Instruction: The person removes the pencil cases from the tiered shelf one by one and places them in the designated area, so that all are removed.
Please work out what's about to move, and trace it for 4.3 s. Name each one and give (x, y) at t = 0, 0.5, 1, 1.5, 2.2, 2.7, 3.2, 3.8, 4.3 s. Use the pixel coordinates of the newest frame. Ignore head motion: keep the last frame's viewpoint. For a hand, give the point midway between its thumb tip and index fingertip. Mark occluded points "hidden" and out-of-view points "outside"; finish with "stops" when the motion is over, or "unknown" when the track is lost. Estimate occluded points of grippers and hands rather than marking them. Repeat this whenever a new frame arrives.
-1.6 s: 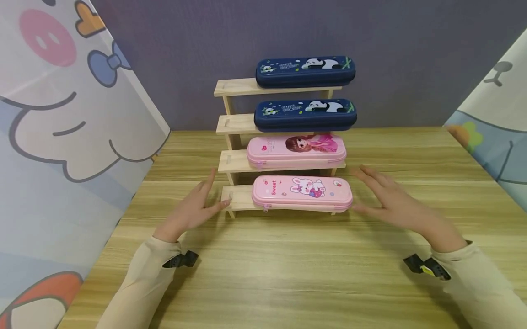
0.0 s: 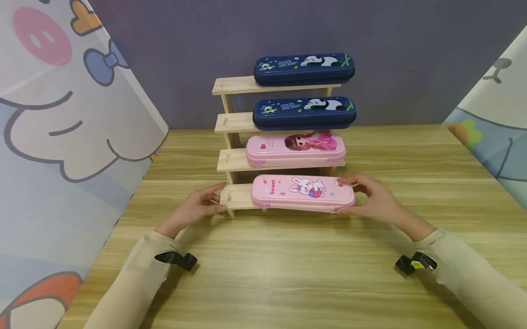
pink bunny pencil case: (303, 191) (312, 186) (325, 169) (347, 153) (362, 140) (378, 127) (396, 114) (415, 104) (405, 117)
right hand: (342, 200) (359, 197) (376, 184) (401, 171) (418, 161) (432, 151) (448, 141) (460, 135) (444, 140)

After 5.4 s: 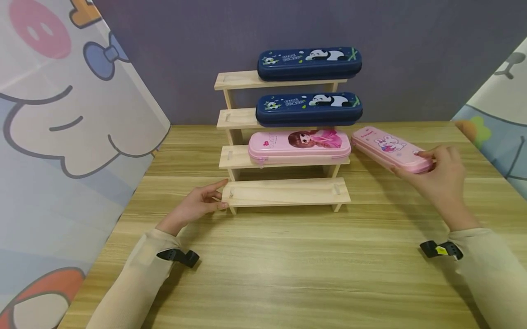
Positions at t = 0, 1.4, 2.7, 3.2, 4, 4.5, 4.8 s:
pink bunny pencil case: (390, 150) (373, 165) stops
right hand: (418, 165) (394, 179) (385, 165) (369, 161) (350, 157) (338, 148) (336, 146)

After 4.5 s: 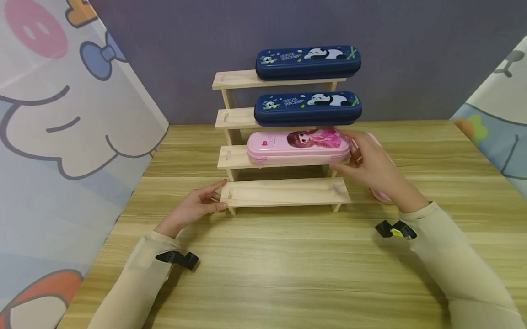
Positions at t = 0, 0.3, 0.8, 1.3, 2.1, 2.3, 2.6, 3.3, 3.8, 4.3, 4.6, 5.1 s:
pink pencil case with girl picture: (298, 145) (299, 145) (300, 148) (307, 159) (325, 152) (330, 147) (337, 141) (361, 123) (388, 112) (407, 105) (412, 110) (410, 126)
right hand: (337, 147) (335, 146) (338, 156) (347, 170) (379, 167) (384, 164) (390, 159) (411, 148) (429, 140) (445, 133) (448, 134) (442, 139)

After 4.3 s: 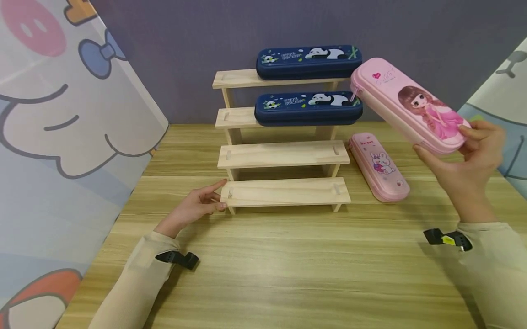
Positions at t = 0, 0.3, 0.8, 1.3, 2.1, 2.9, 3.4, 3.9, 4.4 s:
pink pencil case with girl picture: (409, 105) (414, 110) (411, 127) (407, 139) (399, 152) stops
right hand: (447, 134) (450, 135) (444, 139) (443, 150) (428, 175) (424, 173) (400, 154) (386, 136) (375, 134)

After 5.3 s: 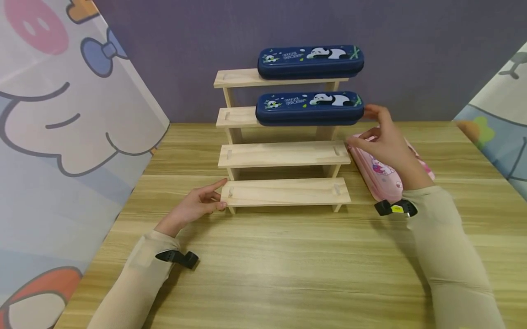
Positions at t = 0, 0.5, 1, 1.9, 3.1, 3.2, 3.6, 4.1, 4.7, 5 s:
navy panda pencil case: (310, 108) (310, 108) (310, 108) (312, 109) (346, 117) (351, 118) (364, 120) (376, 121) (382, 120) (385, 120)
right hand: (361, 120) (357, 110) (353, 104) (354, 107) (392, 128) (396, 129) (410, 133) (423, 134) (428, 134) (431, 136)

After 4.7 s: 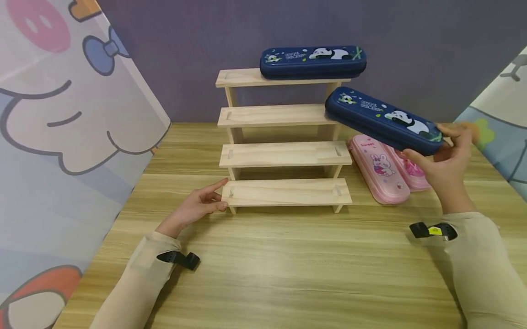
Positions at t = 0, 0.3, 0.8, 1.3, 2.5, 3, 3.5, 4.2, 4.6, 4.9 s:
navy panda pencil case: (384, 121) hidden hidden (404, 131) (435, 151) (436, 157) (432, 153) stops
right hand: (430, 136) (432, 137) (445, 141) (465, 141) (480, 166) (468, 179) (462, 152) (403, 115) (386, 95) (375, 81)

